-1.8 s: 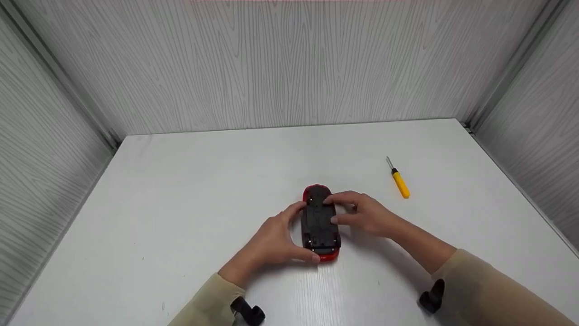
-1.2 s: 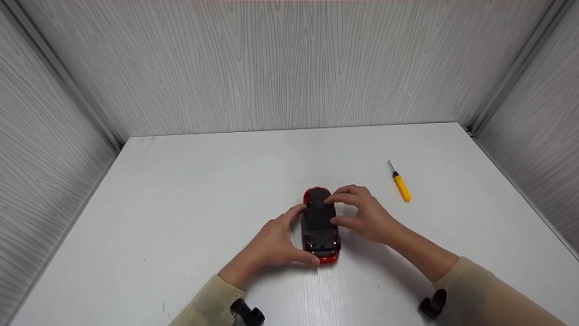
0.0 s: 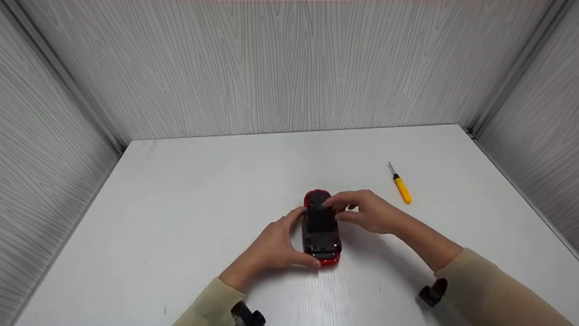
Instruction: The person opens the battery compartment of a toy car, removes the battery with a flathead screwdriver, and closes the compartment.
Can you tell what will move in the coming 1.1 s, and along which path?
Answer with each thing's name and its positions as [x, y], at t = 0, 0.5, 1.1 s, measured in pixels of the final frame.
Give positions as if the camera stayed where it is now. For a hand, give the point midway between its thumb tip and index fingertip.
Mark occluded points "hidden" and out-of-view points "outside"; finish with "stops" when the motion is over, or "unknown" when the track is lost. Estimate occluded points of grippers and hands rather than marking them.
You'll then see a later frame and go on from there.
black battery cover: [321, 219] [325, 204] [345, 186]
right hand: [326, 209] [331, 196] [351, 184]

